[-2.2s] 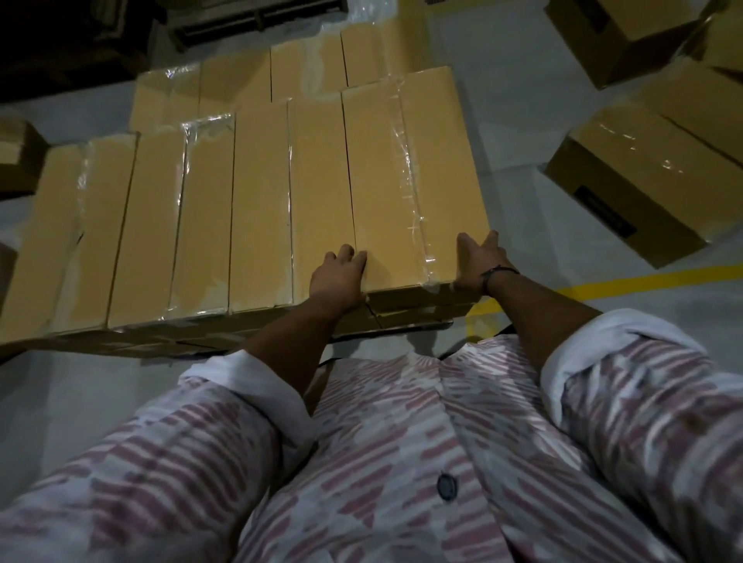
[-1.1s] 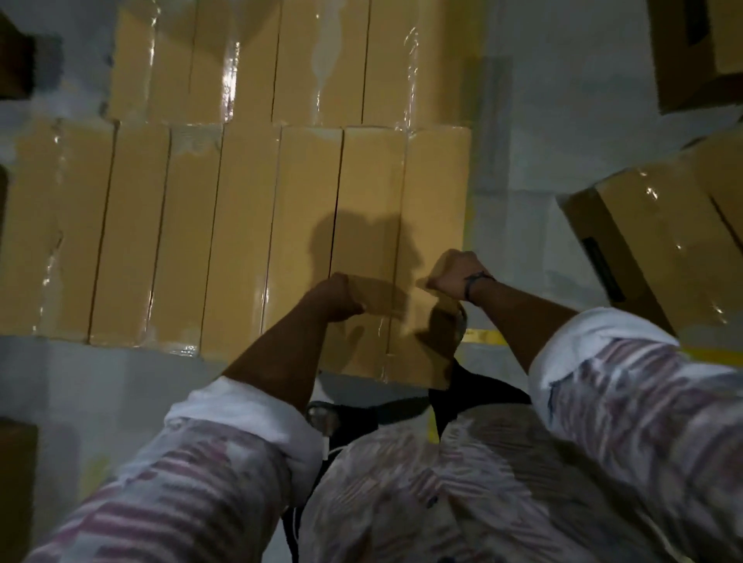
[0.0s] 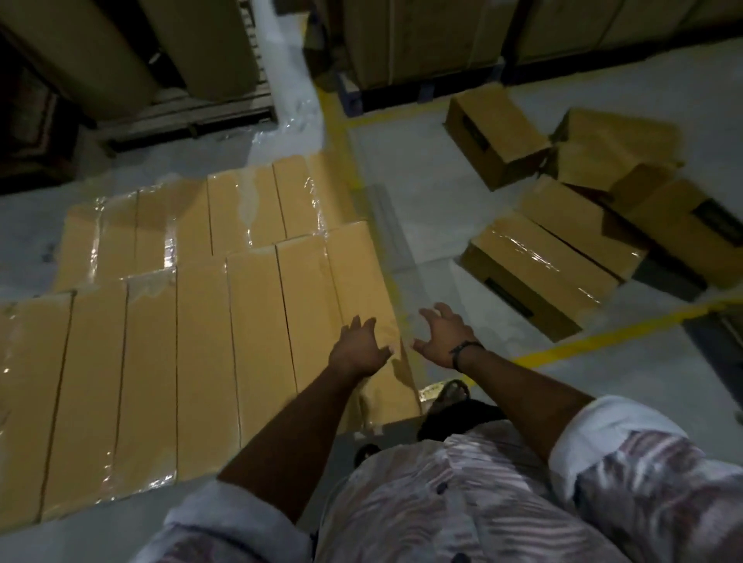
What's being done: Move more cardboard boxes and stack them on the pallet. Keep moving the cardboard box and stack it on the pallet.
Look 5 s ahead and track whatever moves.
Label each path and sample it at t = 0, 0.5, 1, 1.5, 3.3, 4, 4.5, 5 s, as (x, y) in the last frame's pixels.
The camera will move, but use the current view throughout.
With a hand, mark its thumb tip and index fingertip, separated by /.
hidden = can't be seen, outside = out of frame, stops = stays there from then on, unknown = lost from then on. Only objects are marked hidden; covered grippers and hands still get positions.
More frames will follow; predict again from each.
taped brown cardboard box: (497, 133) (497, 133) (497, 133) (497, 133) (497, 133) (497, 133) (504, 116) (513, 93)
left hand: (393, 348)/(370, 318) (471, 304)/(448, 281) (559, 229)/(536, 207) (512, 174)/(499, 161) outside unknown
right hand: (410, 341)/(423, 309) (500, 291)/(510, 267) (579, 240)/(584, 223) (543, 186)/(549, 173) (504, 41)/(521, 56) unknown

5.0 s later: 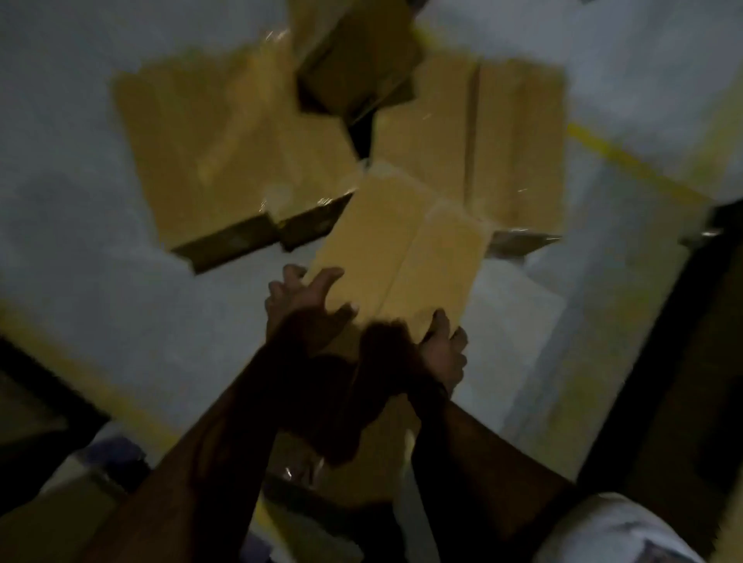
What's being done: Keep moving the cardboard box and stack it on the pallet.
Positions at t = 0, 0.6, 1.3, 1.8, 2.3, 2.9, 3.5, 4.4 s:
taped brown cardboard box: (381, 308) outside outside outside outside outside outside outside
left hand: (354, 305)/(339, 271) outside unknown
right hand: (396, 323)/(438, 312) outside unknown

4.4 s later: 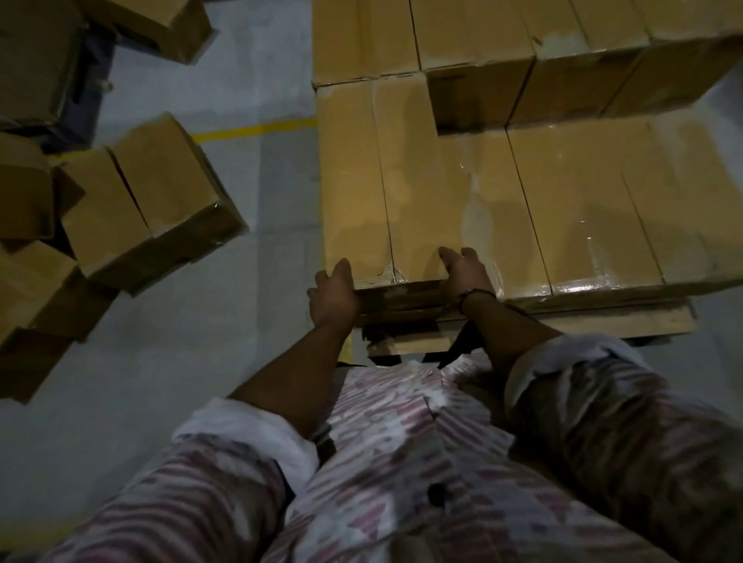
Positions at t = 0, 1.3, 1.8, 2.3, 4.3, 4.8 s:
taped brown cardboard box: (176, 186) (176, 186) (176, 186) (176, 186) (180, 184) (190, 192)
left hand: (342, 297)/(345, 270) (308, 275)/(311, 245) (165, 320)/(162, 298) (20, 324)/(17, 310) (132, 171)/(134, 173) (148, 172)/(136, 170)
right hand: (455, 280)/(442, 251) (412, 267)/(416, 235) (237, 282)/(243, 247) (91, 277)/(96, 249) (161, 158)/(169, 145) unknown

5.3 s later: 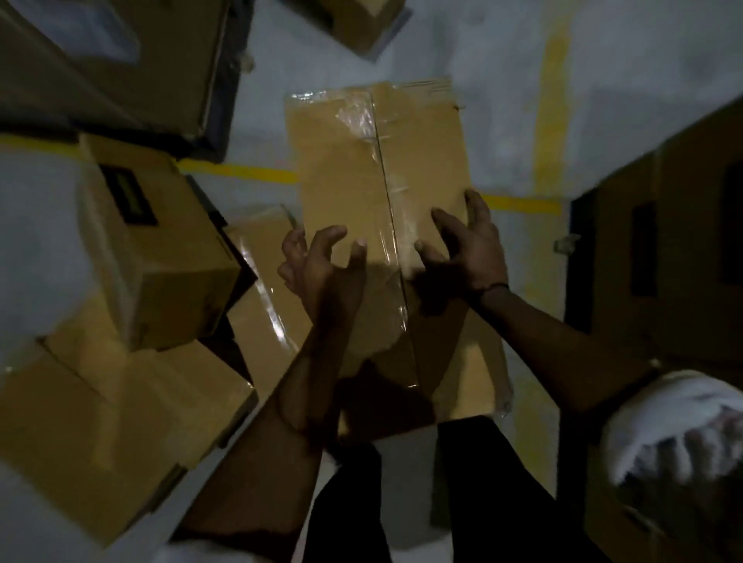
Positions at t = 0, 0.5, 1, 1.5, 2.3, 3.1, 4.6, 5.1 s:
taped brown cardboard box: (395, 255) (706, 372) outside outside outside outside outside outside
left hand: (365, 247)/(349, 235) outside unknown
right hand: (418, 251)/(432, 215) outside unknown

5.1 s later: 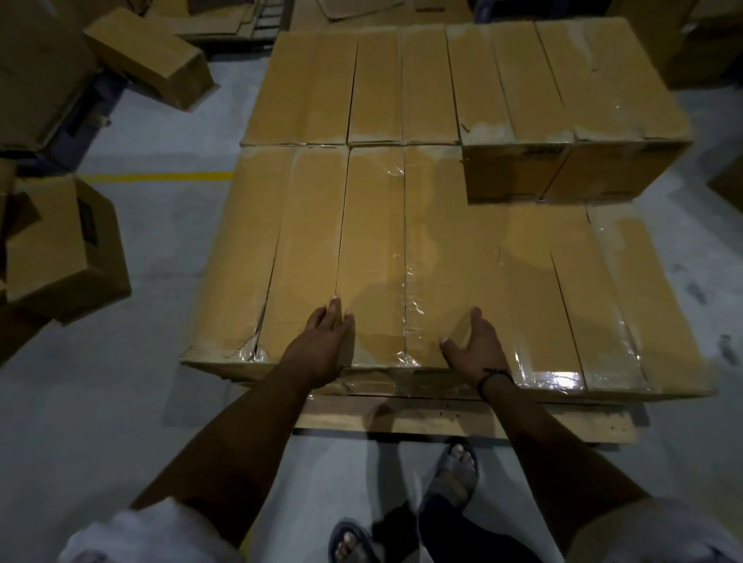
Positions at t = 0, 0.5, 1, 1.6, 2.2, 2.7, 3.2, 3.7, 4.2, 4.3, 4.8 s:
left hand: (339, 370)/(348, 308) (358, 452)/(362, 384) (358, 553)/(348, 463) outside/(719, 452) outside outside outside outside outside outside outside
right hand: (441, 338)/(477, 308) (455, 356)/(493, 308) (467, 484)/(500, 419) outside outside outside outside outside outside outside outside

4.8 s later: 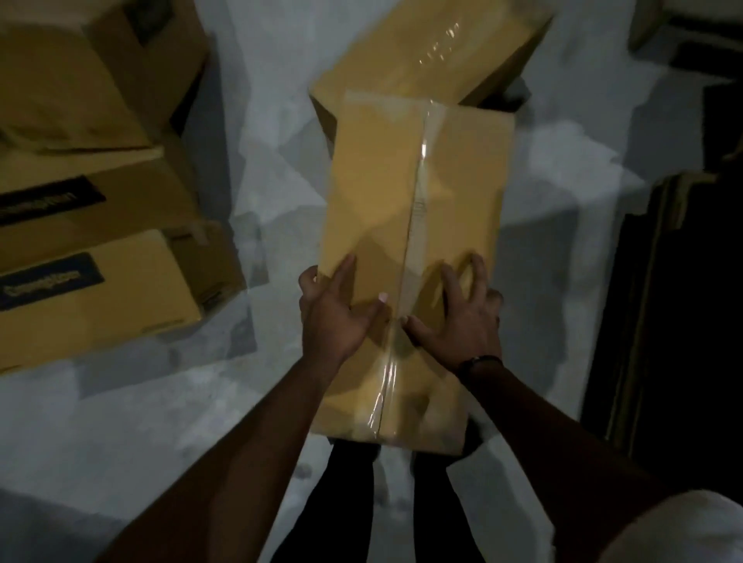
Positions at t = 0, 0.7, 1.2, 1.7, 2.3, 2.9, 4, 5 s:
taped brown cardboard box: (409, 269) outside hidden hidden outside outside outside hidden
left hand: (384, 296)/(350, 256) outside unknown

